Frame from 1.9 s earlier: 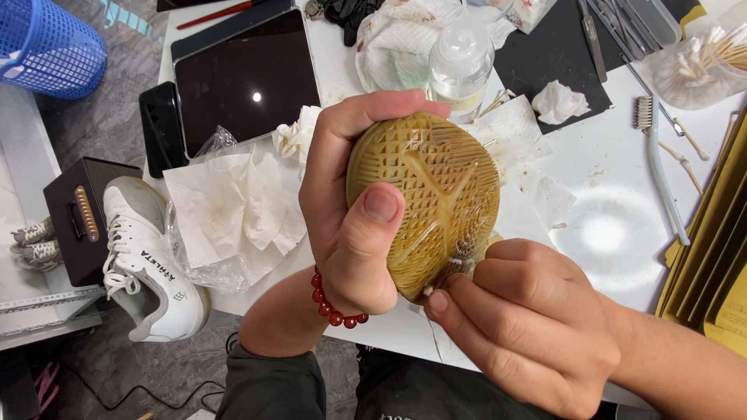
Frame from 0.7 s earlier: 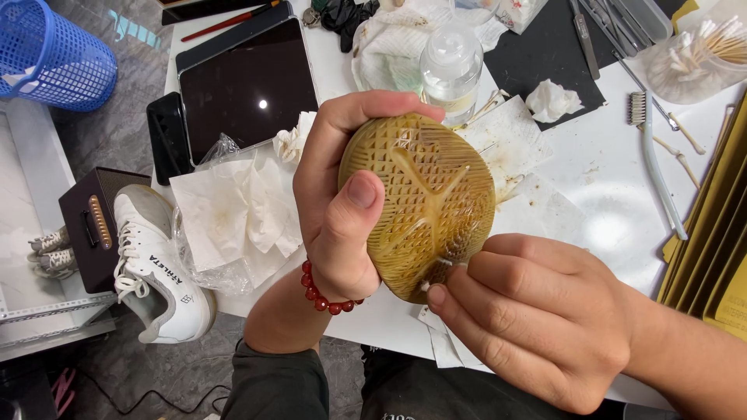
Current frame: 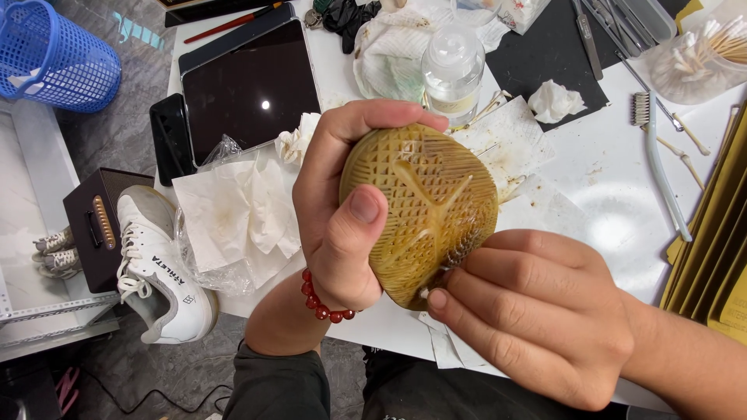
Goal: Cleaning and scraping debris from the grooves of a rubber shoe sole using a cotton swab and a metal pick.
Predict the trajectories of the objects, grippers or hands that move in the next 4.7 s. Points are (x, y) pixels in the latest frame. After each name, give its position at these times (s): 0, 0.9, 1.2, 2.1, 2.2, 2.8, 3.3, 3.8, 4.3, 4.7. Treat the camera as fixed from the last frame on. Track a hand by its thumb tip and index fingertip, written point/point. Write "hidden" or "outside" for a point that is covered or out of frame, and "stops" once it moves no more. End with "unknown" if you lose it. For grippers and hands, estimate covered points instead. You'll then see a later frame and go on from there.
white sneaker with gum rubber sole: (425, 212) (420, 210) (424, 213) (416, 213) (420, 214) (406, 205) (407, 206) (421, 209) (412, 208) (416, 205)
wooden cotton swab: (425, 293) (422, 288) (422, 291) (436, 285) (433, 286) (446, 277) (432, 284) (470, 277) (511, 270) (440, 274)
left hand: (363, 192)/(401, 128) (366, 194)/(399, 125) (370, 199)/(403, 130) (348, 182)/(390, 120) (351, 186)/(394, 120) (332, 183)/(368, 128) (340, 199)/(367, 122) (366, 208)/(388, 132) (341, 189)/(374, 119) (352, 196)/(379, 118)
right hand: (441, 312)/(439, 283) (450, 309)/(436, 282) (452, 290)/(442, 284) (441, 293)/(450, 271) (441, 293)/(443, 274) (454, 288)/(454, 268) (464, 324)/(442, 276) (476, 337)/(457, 312) (482, 275)/(479, 255) (459, 299)/(448, 264)

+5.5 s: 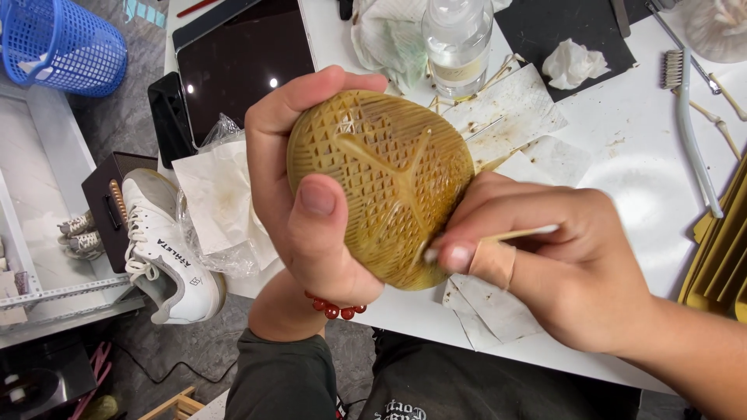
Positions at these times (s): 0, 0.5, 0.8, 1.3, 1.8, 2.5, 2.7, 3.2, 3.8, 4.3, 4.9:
white sneaker with gum rubber sole: (388, 187) (397, 169) (397, 177) (409, 189) (394, 199) (387, 189) (387, 191) (385, 188) (387, 177) (401, 166) (399, 173)
wooden cotton swab: (496, 239) (520, 221) (528, 250) (441, 267) (444, 271) (455, 260) (446, 266) (443, 260) (526, 226) (441, 260) (430, 259)
left hand: (313, 182)/(331, 107) (298, 133)/(353, 68) (296, 159)/(370, 85) (338, 186)/(391, 108) (339, 204)/(370, 115) (326, 207)/(365, 112) (326, 212)/(366, 116) (321, 201)/(355, 111) (313, 182)/(345, 95) (320, 169)/(368, 88) (328, 172)/(370, 95)
right hand: (461, 260)/(448, 257) (481, 227)/(476, 220) (476, 250)/(484, 234) (450, 277)/(453, 252) (458, 271)/(449, 269) (469, 272)/(469, 249) (448, 281)/(447, 248) (453, 267)/(450, 246) (491, 246)/(486, 251) (448, 273)/(451, 252) (436, 264)/(434, 242)

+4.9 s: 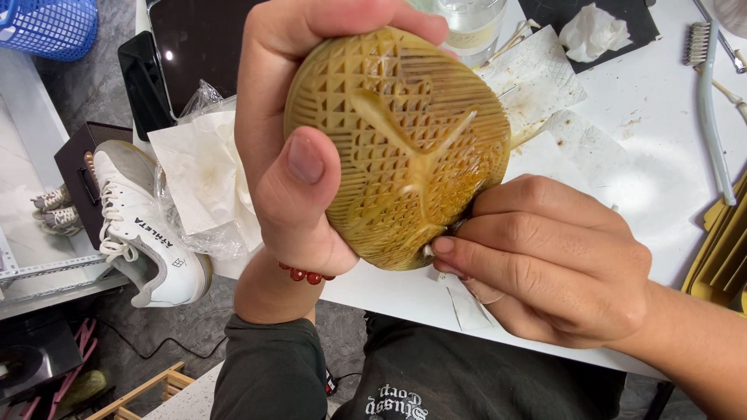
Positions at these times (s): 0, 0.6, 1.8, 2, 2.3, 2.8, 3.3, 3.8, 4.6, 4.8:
white sneaker with gum rubber sole: (402, 149) (392, 150) (404, 167) (405, 158) (394, 161) (411, 155) (393, 163) (261, 126) (185, 112) (149, 136)
wooden cotton swab: (430, 250) (433, 257) (429, 265) (438, 255) (508, 192) (581, 186) (616, 165) stops
left hand: (309, 148)/(364, 45) (295, 152)/(351, 43) (318, 170)/(363, 47) (312, 149)/(363, 36) (295, 137)/(351, 40) (314, 125)/(347, 29) (289, 123)/(321, 41) (190, 137)/(182, 36) (133, 140)/(156, 63) (70, 130)/(115, 46)
right hand: (436, 256)/(437, 232) (437, 267)/(438, 244) (453, 265)/(437, 262) (464, 269)/(451, 254) (529, 207)/(536, 183) (601, 185)/(602, 147) outside outside (498, 107)/(475, 90) (466, 110)/(463, 106)

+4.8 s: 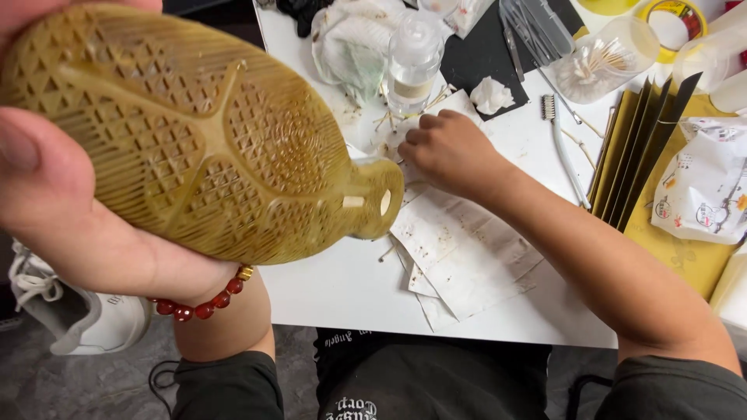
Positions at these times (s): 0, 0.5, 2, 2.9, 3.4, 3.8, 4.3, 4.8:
white sneaker with gum rubber sole: (210, 146) (305, 185) (391, 197) (392, 205) (413, 165) (421, 163) (424, 161) (432, 169)
thin metal pick: (437, 144) (468, 133) (446, 271) (452, 273) (458, 274) (450, 274) (449, 272) (502, 309)
left hand: (157, 130)/(188, 68) (185, 132)/(232, 69) (330, 207)/(341, 185) (307, 193)/(318, 170) (376, 126)/(386, 84) (385, 143)/(392, 91) (392, 150)/(391, 96) (397, 157)/(391, 100)
right hand: (419, 159)/(416, 156) (474, 137)/(477, 128) (471, 275)/(470, 251) (455, 271)/(470, 244) (472, 268)/(477, 242) (465, 275)/(470, 242) (460, 283)/(470, 247) (468, 282)/(481, 248)

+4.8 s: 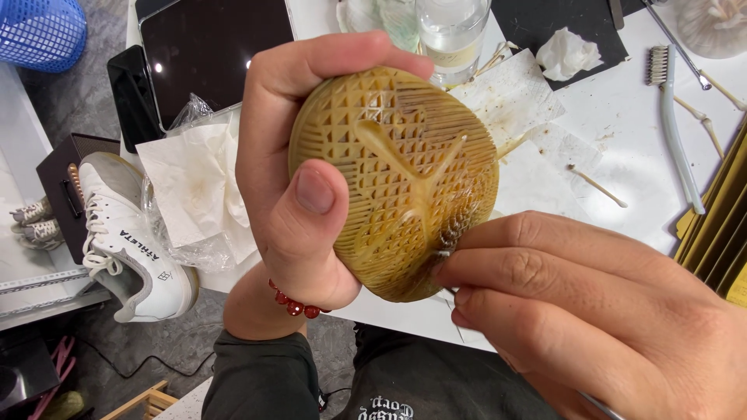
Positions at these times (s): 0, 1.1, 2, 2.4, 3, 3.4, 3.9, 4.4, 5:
white sneaker with gum rubber sole: (402, 182) (355, 144) (357, 161) (348, 168) (332, 169) (331, 183) (335, 170) (334, 174) (338, 165)
thin metal pick: (519, 350) hidden (554, 284) (538, 318) (456, 255) (571, 235) (575, 307) (568, 320) (563, 323)
left hand: (318, 181)/(359, 75) (200, 6)/outside (199, 24)/(296, 26) (193, 64)/(282, 38) (183, 139)/(259, 48) (187, 131)/(266, 43) (191, 97)/(268, 40) (137, 102)/(235, 55) (149, 97)/(238, 53)
right hand: (459, 327)/(477, 290) outside/(746, 124) (495, 267)/(502, 258) (481, 301)/(486, 277) (471, 268)/(485, 272) (517, 250)/(521, 253) (499, 282)/(518, 282) (493, 297)/(505, 288) (496, 295)/(506, 289)

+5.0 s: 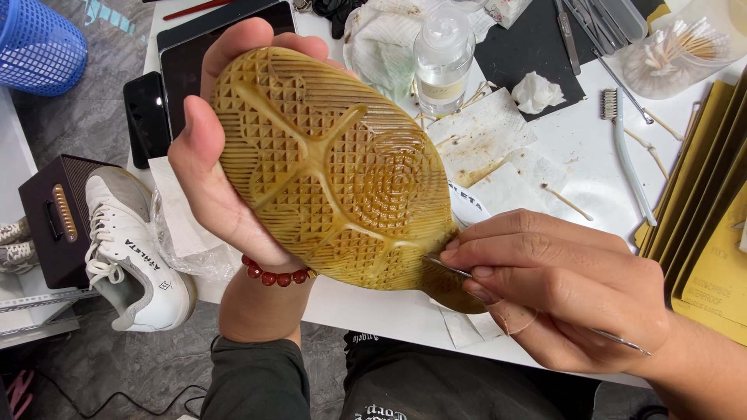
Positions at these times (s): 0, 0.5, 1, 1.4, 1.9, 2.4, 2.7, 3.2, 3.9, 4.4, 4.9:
white sneaker with gum rubber sole: (343, 177) (340, 181) hidden hidden hidden (359, 190) (359, 189) (386, 164) (419, 195) (429, 204) (445, 211)
thin metal pick: (537, 306) (539, 299) (524, 309) (522, 316) (523, 318) (533, 291) (523, 298) (592, 200) (601, 255) (586, 294) (583, 313)
right hand: (481, 286)/(489, 279) (481, 281)/(490, 273) (456, 292)/(475, 279) (459, 300)/(478, 290) (462, 310)/(475, 292) (481, 293)/(487, 286) (472, 293)/(474, 285) (550, 213)/(543, 225) (573, 260)/(560, 253) (551, 276)/(558, 264) (529, 286)/(544, 267)

